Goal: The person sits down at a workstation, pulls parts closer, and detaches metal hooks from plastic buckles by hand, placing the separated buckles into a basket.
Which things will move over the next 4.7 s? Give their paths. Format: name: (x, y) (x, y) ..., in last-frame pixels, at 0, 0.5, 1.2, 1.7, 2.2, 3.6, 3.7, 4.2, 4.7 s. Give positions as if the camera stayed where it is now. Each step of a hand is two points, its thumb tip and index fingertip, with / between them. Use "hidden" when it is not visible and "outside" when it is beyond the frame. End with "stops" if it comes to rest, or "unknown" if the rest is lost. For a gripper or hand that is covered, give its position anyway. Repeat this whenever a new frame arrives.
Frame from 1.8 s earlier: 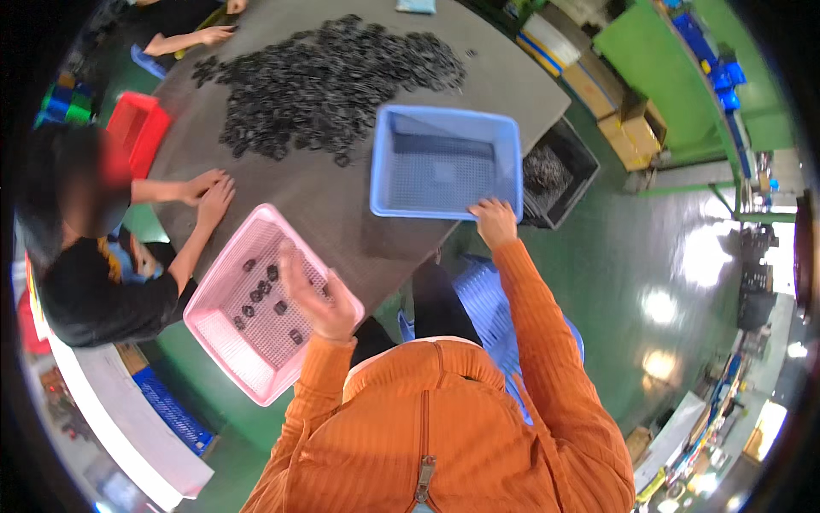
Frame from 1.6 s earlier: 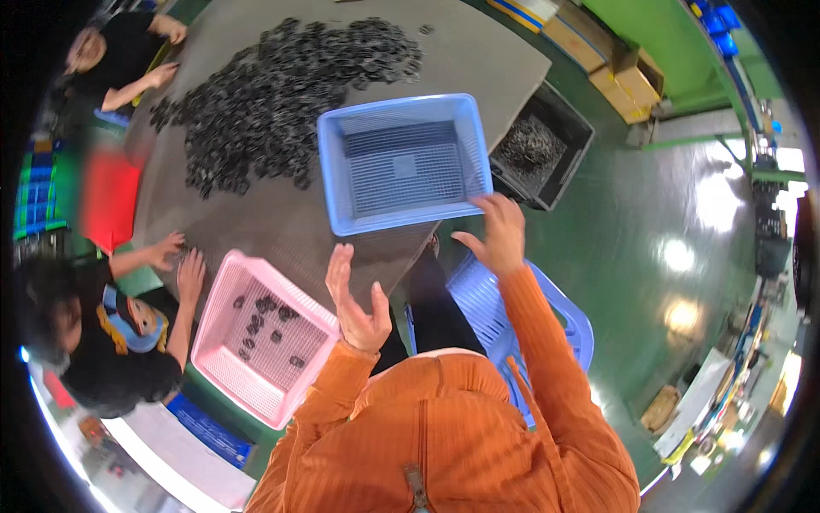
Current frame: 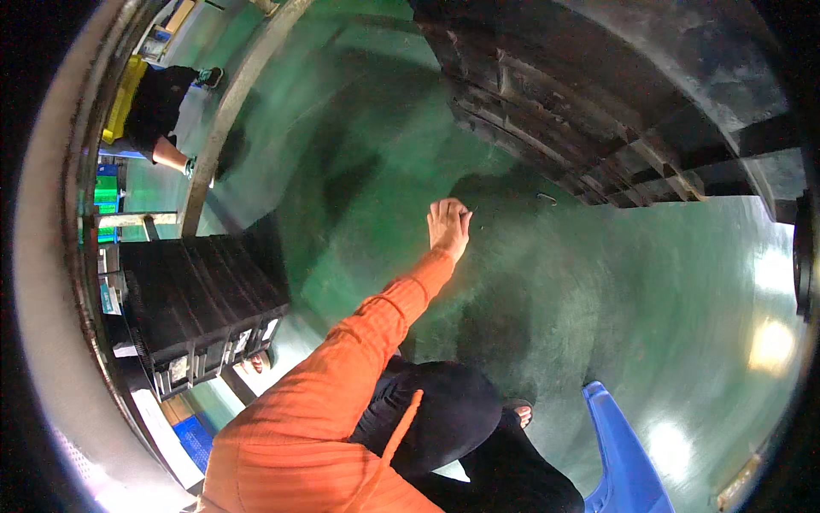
blue plastic chair: (624, 462) (624, 462) outside outside outside outside (599, 507) (605, 509) (598, 498)
left hand: (467, 209)/(462, 206) (546, 199)/(543, 187) unknown

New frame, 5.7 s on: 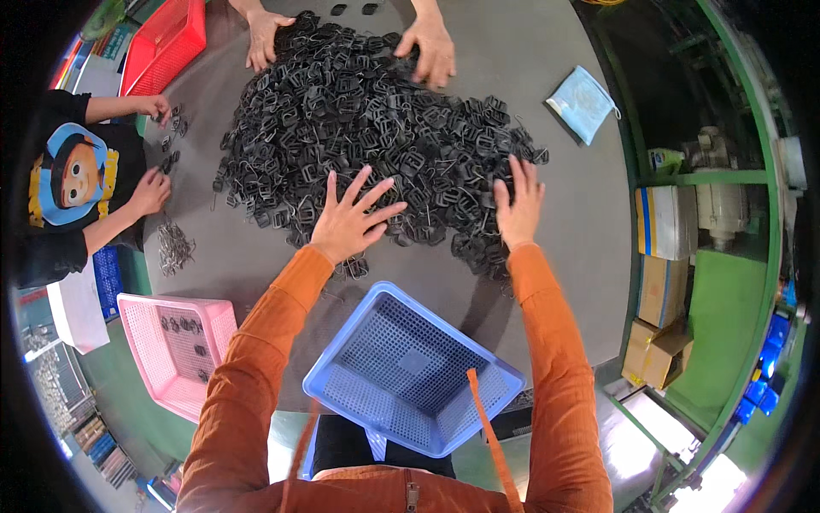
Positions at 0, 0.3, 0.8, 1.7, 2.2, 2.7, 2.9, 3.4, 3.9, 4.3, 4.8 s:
blue plastic basket: (410, 372) (410, 372) (410, 372) (410, 372) (378, 359) (342, 341) (327, 351) (330, 334) stops
blue plastic chair: (374, 446) (374, 446) (374, 446) (374, 446) (374, 446) (374, 446) (374, 446) (374, 446) (328, 441) (317, 428) (318, 422)
heap of black plastic buckles: (365, 147) (345, 131) (302, 123) (281, 149) (268, 175) stops
left hand: (381, 225)/(402, 202) (335, 190)/(343, 167) (240, 204)/(243, 180) (345, 267)/(351, 244) (308, 353)/(298, 322) (272, 339)/(253, 313) (280, 375)/(243, 347) (304, 433)/(298, 433) (340, 429)/(337, 413) (331, 426)/(332, 419) (326, 436)/(325, 434)
right hand: (493, 183)/(510, 158) (406, 157)/(417, 126) (337, 175)/(333, 160) (368, 201)/(358, 172) (513, 258)/(531, 234) (466, 295)/(493, 266) (474, 269)/(497, 251) (492, 312)/(494, 285) (412, 359)/(418, 342) (434, 364)/(441, 356) (446, 425)/(445, 417)

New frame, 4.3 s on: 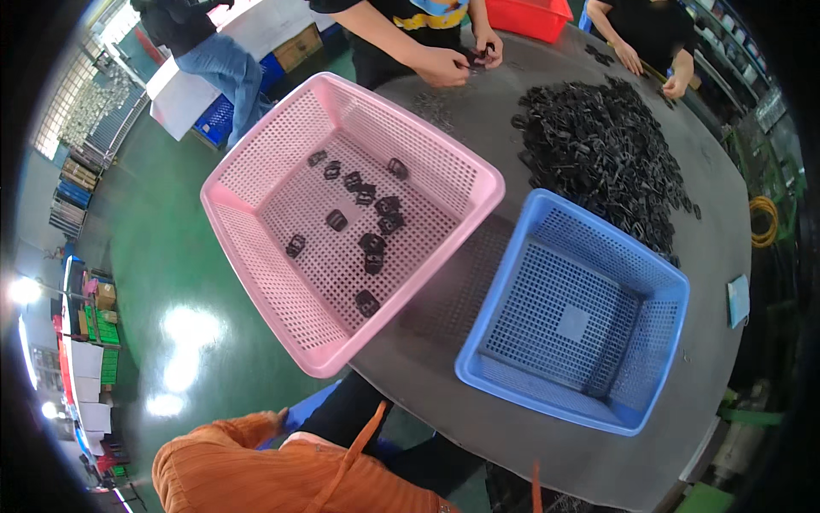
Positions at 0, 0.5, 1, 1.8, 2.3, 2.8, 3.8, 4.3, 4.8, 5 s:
blue plastic basket: (575, 314) (575, 314) (575, 314) (575, 314) (575, 314) (575, 314) (645, 463) outside hidden hidden
pink plastic basket: (350, 218) (350, 218) (340, 227) (257, 237) (255, 245) (321, 248) (317, 228) stops
blue plastic chair: (307, 410) outside stops
small pile of metal hooks: (433, 110) (433, 110) (433, 110) (473, 138) (451, 211) (486, 358) (486, 372) (568, 413) outside outside
left hand: (325, 422)/(326, 416) (343, 432)/(333, 428) (227, 263)/(212, 221) (176, 299)/(166, 283) (176, 311)/(165, 292) (203, 268)/(195, 224) (474, 406)/(498, 327) (550, 429)/(586, 404) outside outside
right hand: (484, 442)/(490, 439) (475, 505)/(475, 497) (489, 120)/(485, 120) (473, 87)/(475, 83) (454, 219)/(440, 208) (498, 368)/(480, 352) (586, 504)/(618, 497) outside unknown

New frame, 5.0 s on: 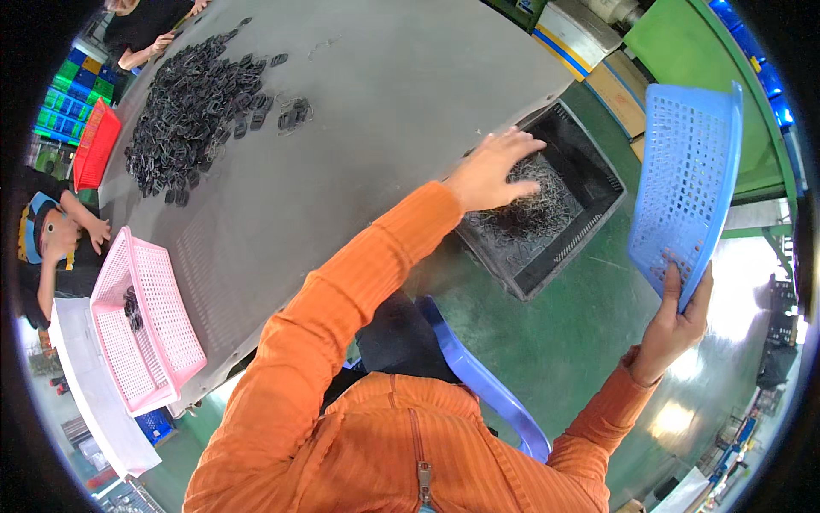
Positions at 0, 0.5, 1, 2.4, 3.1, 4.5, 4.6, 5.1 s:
blue plastic basket: (684, 190) (409, 273) (336, 359) (330, 365) stops
left hand: (534, 188)/(538, 141) (320, 343)/(294, 289) (292, 382)/(285, 365) (191, 193)/(190, 183) (217, 210)/(204, 196) (224, 216)/(214, 210) (221, 209)/(215, 206) (199, 198)/(197, 188)
right hand: (676, 267)/(698, 249) (376, 389)/(360, 365) (404, 310)/(386, 274) (240, 129)/(236, 110) (253, 173)/(241, 163) (271, 177)/(270, 158) (271, 168)/(273, 152) (227, 192)/(223, 187)

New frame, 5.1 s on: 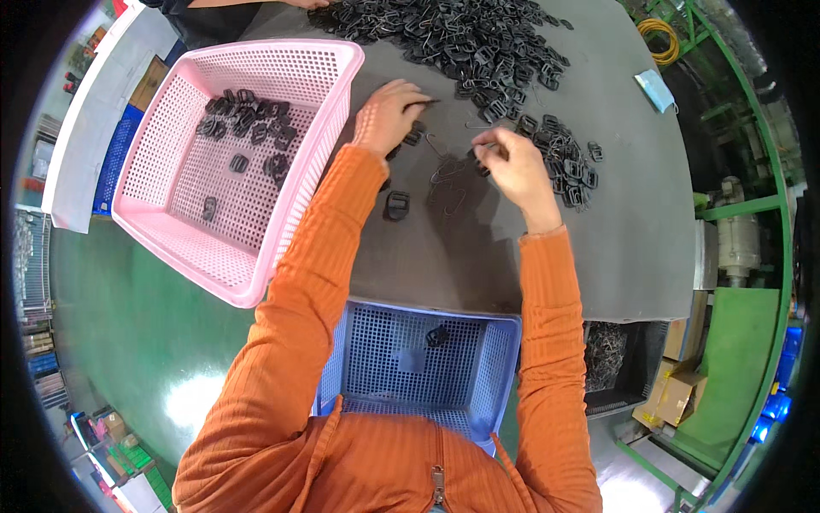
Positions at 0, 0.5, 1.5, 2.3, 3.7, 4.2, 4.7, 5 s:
left hand: (419, 108)/(425, 97) (415, 151)/(423, 129) (480, 189)/(483, 128) (503, 206)/(506, 179) (506, 237)/(497, 232) (427, 141)/(420, 121) (432, 146)/(432, 136) (401, 117)/(405, 114)
right hand: (475, 152)/(471, 141) (467, 164)/(475, 156) (498, 174)/(504, 153) (581, 153)/(585, 152) (566, 204)/(573, 195) (477, 176)/(474, 172) (462, 148)/(471, 130) (459, 147)/(465, 139)

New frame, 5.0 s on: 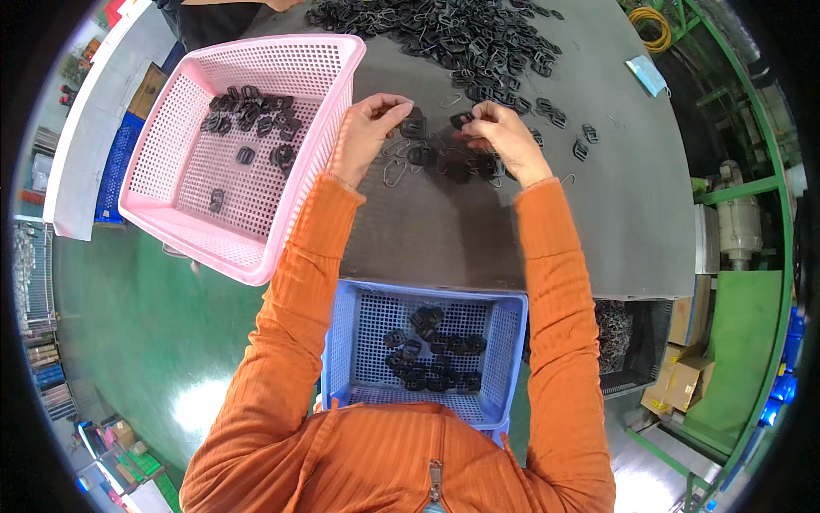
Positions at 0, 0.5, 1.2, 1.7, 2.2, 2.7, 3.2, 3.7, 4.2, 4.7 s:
black plastic buckle: hidden hidden hidden hidden hidden hidden hidden (432, 164) (441, 153) (451, 157)
left hand: (404, 104)/(408, 102) (420, 123)/(402, 111) (442, 198)/(442, 179) (434, 158)/(424, 145) (473, 157)/(457, 148) (455, 147)/(442, 151) (440, 150)/(430, 155) (430, 144)/(433, 134) (428, 139)/(438, 137) (451, 161)/(435, 152)
right hand: (461, 132)/(465, 124) (434, 142)/(442, 134) (458, 170)/(468, 160) (487, 153)/(501, 140) (561, 139)/(558, 130) (502, 138)/(511, 137) (467, 153)/(489, 142) (516, 161)/(518, 154) (473, 127)/(481, 126) (541, 166)/(551, 175)

